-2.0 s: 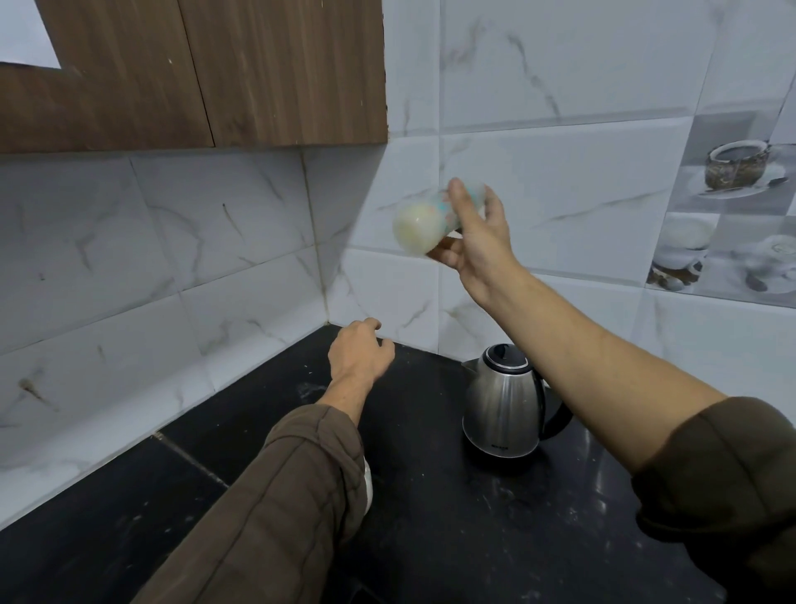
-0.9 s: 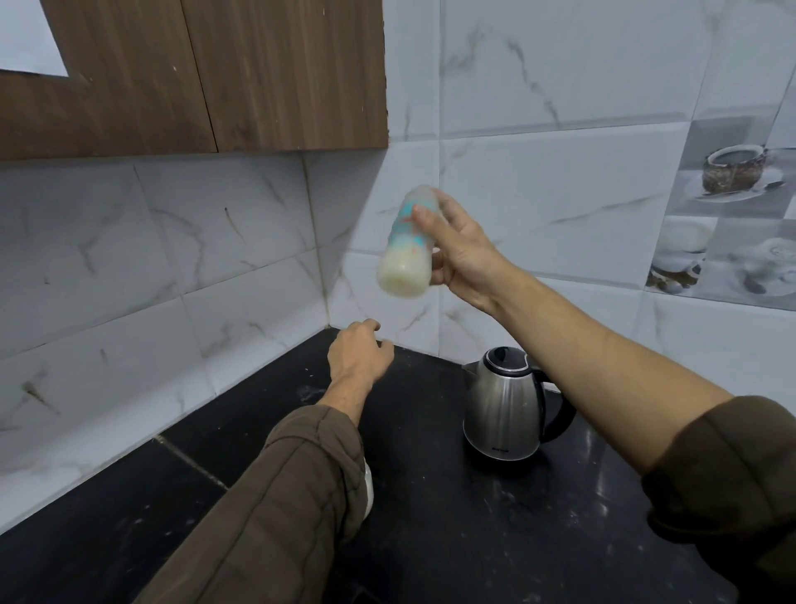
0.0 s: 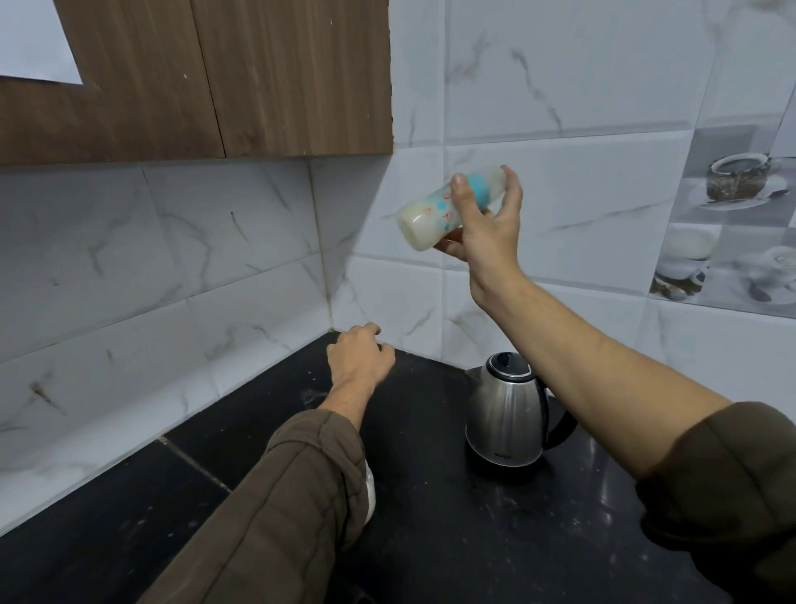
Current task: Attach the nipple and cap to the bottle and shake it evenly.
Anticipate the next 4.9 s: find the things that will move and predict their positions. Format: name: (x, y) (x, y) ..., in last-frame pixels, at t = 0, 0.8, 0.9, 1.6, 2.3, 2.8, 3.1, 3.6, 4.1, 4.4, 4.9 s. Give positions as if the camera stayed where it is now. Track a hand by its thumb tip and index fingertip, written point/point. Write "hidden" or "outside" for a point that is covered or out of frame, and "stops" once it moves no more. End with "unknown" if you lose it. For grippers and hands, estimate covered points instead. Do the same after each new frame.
baby bottle with teal collar: (453, 207) (452, 211) (433, 215) (461, 203) (427, 222) (465, 209) (438, 224) (422, 229) (415, 248) (422, 243) (424, 253)
right hand: (444, 187)/(483, 170) (449, 188)/(484, 178) (439, 188)/(472, 171) (454, 181)/(490, 172) (428, 198)/(460, 177) (459, 188)/(497, 183) (446, 192)/(465, 197) (427, 198)/(419, 213) (414, 212)/(410, 207) (426, 207)/(423, 210) (419, 224)/(426, 202)

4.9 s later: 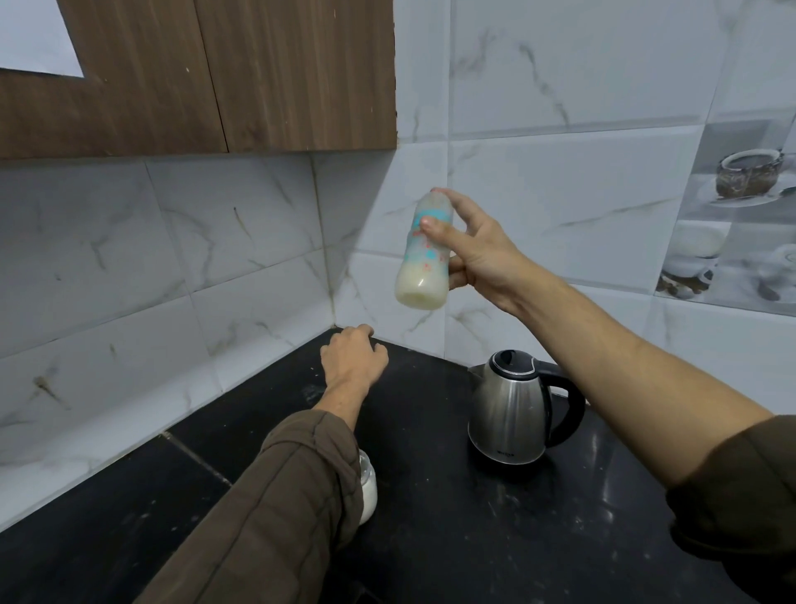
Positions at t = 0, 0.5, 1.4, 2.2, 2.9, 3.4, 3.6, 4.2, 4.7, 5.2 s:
baby bottle with teal collar: (428, 249) (458, 209) (460, 195) (455, 219) (458, 225) (421, 244) (457, 218) (416, 234) (443, 206) (410, 244)
right hand: (424, 220)/(431, 198) (459, 185)/(498, 161) (448, 177)/(497, 147) (446, 203)/(489, 163) (452, 196)/(480, 196) (416, 219)/(442, 191) (458, 187)/(490, 186) (414, 203)/(445, 182) (438, 180)/(469, 175) (407, 215)/(430, 189)

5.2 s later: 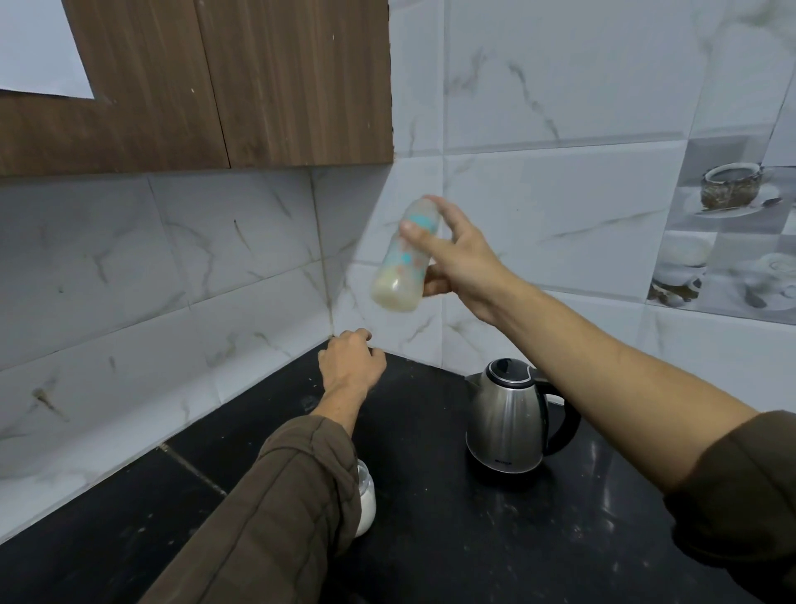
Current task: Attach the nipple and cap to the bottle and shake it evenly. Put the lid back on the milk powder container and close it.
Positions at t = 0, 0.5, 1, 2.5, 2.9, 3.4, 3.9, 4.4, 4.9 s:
baby bottle with teal collar: (407, 255) (423, 297) (437, 387) (425, 472) stops
round lavender lid: hidden hidden hidden (316, 486) (316, 486) (310, 489) (298, 427) (340, 425) (352, 458)
left hand: (374, 348)/(366, 333) (377, 351)/(368, 337) (405, 387)/(403, 371) (336, 404)/(337, 390) (265, 418)/(275, 405) (251, 450)/(263, 434) (255, 449)/(267, 430) (328, 490)/(318, 448) (352, 523)/(329, 477)
right hand: (403, 228)/(425, 203) (410, 288)/(427, 240) (421, 392)/(442, 359) (385, 395)/(387, 388) (304, 466)/(299, 440) (298, 506)/(290, 462) (281, 443)/(296, 405) (325, 449)/(349, 429) (335, 496)/(356, 469)

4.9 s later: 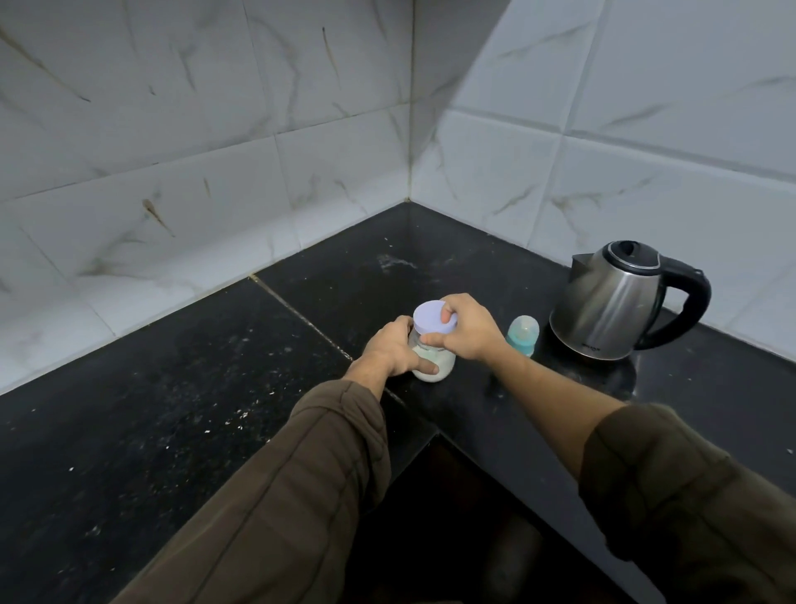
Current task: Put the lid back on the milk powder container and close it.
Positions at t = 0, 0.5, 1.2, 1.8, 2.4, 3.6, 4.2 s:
glass milk powder jar: (432, 352) (431, 354) (433, 354) (433, 353) (434, 353) (502, 300) (505, 304)
round lavender lid: (434, 316) (436, 327) (437, 328) (434, 328) (434, 328) (501, 281) (503, 285)
left hand: (436, 370)/(413, 328) (440, 363)/(422, 324) (444, 364)/(422, 330) (444, 364)/(420, 330) (444, 362)/(417, 332) (492, 305)/(473, 270) (482, 278)/(481, 257)
right hand: (423, 344)/(445, 325) (417, 349)/(448, 335) (430, 315)/(459, 324) (420, 328)/(441, 311) (426, 342)/(444, 324) (491, 287)/(515, 274) (492, 279)/(522, 267)

